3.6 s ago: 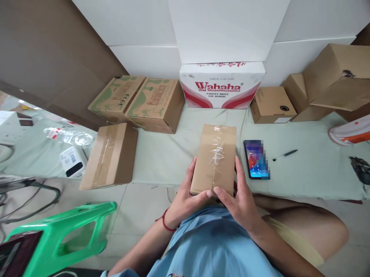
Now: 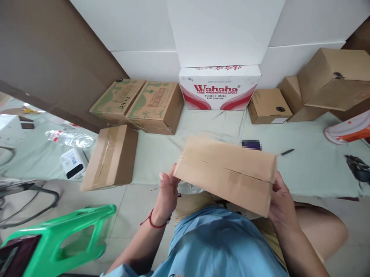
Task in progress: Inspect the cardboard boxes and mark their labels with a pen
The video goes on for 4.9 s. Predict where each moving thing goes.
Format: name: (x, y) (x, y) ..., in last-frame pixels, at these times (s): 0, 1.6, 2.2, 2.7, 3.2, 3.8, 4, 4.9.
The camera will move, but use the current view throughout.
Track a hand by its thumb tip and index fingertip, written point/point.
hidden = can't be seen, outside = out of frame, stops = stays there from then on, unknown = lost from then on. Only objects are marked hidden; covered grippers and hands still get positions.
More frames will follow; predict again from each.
taped brown cardboard box with a torn corner: (227, 174) hidden (210, 152) (195, 174) (207, 176) (209, 180) (214, 181) (217, 183)
black and clear pen: (287, 152) (287, 152) (287, 153) (324, 155) (299, 166) (297, 163) (295, 160) (250, 159)
right hand: (259, 181)/(262, 165) (281, 165)/(277, 158) (294, 153)/(296, 157) (293, 165)/(298, 163) (264, 170)/(271, 171) (257, 159)/(260, 157) (264, 146)/(258, 148) (224, 151)/(224, 156)

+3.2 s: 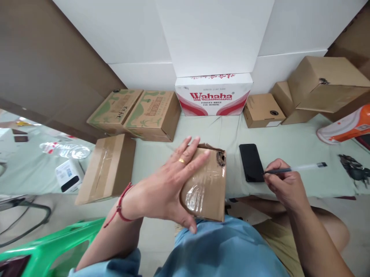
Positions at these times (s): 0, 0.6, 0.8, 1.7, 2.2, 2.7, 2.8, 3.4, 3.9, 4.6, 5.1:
taped brown cardboard box with a torn corner: (205, 183) (201, 188) (209, 188) (202, 189) (201, 188) (199, 187) (196, 186) (213, 169) (218, 164) (215, 163) (206, 160)
black and clear pen: (295, 168) (292, 166) (289, 163) (249, 164) (259, 168) (275, 174) (275, 164) (287, 159) (292, 157) stops
black smartphone: (251, 162) (251, 162) (251, 162) (251, 162) (251, 162) (251, 162) (251, 162) (251, 162) (251, 159) (256, 170) (241, 177)
left hand: (180, 158)/(187, 131) (211, 232)/(213, 163) (216, 236)/(217, 165) (225, 237)/(220, 177) (225, 235)/(219, 176) (224, 235)/(217, 184) (224, 234)/(215, 194) (204, 199)/(228, 190) (214, 194)/(234, 181) (214, 194)/(232, 180) (224, 196)/(230, 195)
right hand: (262, 173)/(269, 174) (254, 163)/(257, 161) (259, 151)/(253, 153) (222, 157)/(222, 162) (229, 161)/(229, 167) (243, 154)/(245, 154) (254, 152)/(254, 150) (278, 156)/(280, 151) (246, 167)/(261, 165) (243, 191)/(275, 169) (224, 202)/(263, 180)

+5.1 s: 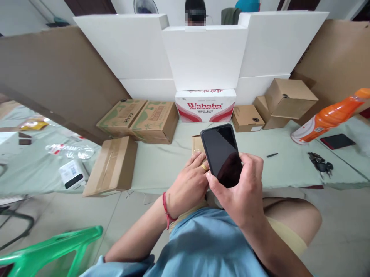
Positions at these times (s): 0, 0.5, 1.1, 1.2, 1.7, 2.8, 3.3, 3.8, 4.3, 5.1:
taped brown cardboard box with a torn corner: (198, 148) (197, 149) (187, 162) (180, 163) (173, 162) (139, 157) (132, 160) stops
plain brown cardboard box with a black corner mark: (290, 99) (290, 99) (290, 99) (290, 99) (290, 99) (290, 99) (290, 99) (290, 99) (289, 104) (208, 156)
black smartphone: (221, 155) (219, 158) (248, 158) (247, 162) (242, 166) (242, 168) (245, 169) stops
left hand: (212, 177)/(217, 177) (214, 179)/(220, 174) (161, 181)/(167, 170) (151, 184)/(154, 172) (146, 162)/(133, 155) (147, 182)/(154, 179) (200, 178)/(203, 178) (219, 177)/(222, 175) (219, 177)/(223, 175) (194, 163)/(191, 161)
right hand: (210, 170)/(233, 154) (205, 172)/(231, 155) (238, 166)/(258, 158) (239, 169)/(256, 163) (239, 173)/(251, 167) (240, 175)/(249, 166) (246, 161)/(255, 156) unknown

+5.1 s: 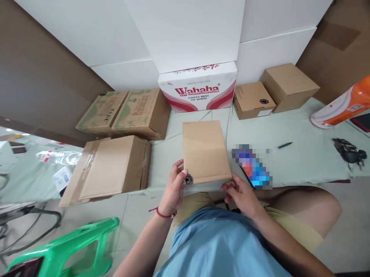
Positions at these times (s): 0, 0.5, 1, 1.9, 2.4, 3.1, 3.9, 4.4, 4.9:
plain brown cardboard box with a black corner mark: (206, 152) (207, 147) (216, 139) (185, 140) (185, 153) (175, 164) (177, 173) (186, 172) (192, 165)
left hand: (186, 166)/(185, 160) (193, 180)/(181, 154) (196, 165)/(187, 148) (167, 162)/(179, 161) (183, 167)/(178, 163) (128, 173)/(144, 162) (145, 175)/(149, 178) (163, 177)/(163, 168) (175, 181)/(164, 168)
right hand: (219, 184)/(220, 178) (222, 166)/(221, 154) (229, 158)/(227, 150) (217, 173)/(211, 166) (222, 170)/(220, 156) (221, 174)/(214, 178) (220, 172)/(213, 162) (228, 171)/(219, 165) (239, 165)/(225, 158)

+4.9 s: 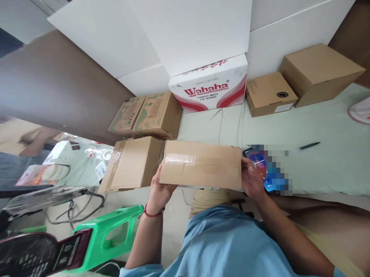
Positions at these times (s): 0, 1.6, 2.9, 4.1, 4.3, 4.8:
plain brown cardboard box with a black corner mark: (201, 165) (199, 158) (197, 155) (197, 155) (197, 154) (200, 152)
black and clear pen: (309, 145) (354, 168) (251, 158) (299, 150) (313, 160) (315, 163)
left hand: (184, 179)/(175, 166) (176, 182)/(169, 181) (215, 167)/(222, 160) (216, 167)/(223, 161) (215, 168)/(223, 161) (210, 176)/(201, 152)
right hand: (249, 167)/(234, 159) (331, 159)/(339, 164) (235, 156)/(233, 155) (283, 154)/(290, 166) (301, 162)/(311, 172) (257, 178)/(275, 166)

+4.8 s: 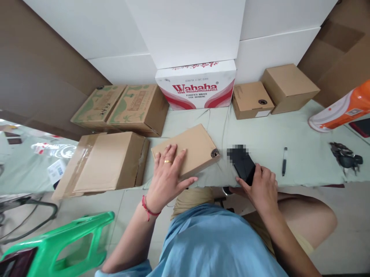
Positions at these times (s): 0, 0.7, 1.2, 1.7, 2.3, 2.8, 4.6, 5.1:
plain brown cardboard box with a black corner mark: (186, 151) (188, 147) (187, 147) (187, 147) (190, 147) (192, 150) (149, 159) (149, 159)
black smartphone: (243, 165) (242, 169) (212, 181) (205, 184) (253, 164) (253, 164) (256, 167) (256, 167)
left hand: (195, 175)/(187, 151) (181, 167)/(191, 151) (181, 168)/(191, 151) (180, 169)/(191, 150) (187, 174)/(189, 141) (190, 172)/(193, 138) (211, 169)/(213, 161) (210, 169)/(212, 161)
right hand: (239, 176)/(253, 165) (241, 181)/(252, 166) (209, 192)/(228, 170) (200, 192)/(222, 171) (247, 171)/(265, 162) (247, 171)/(264, 162) (278, 86)/(303, 91) unknown

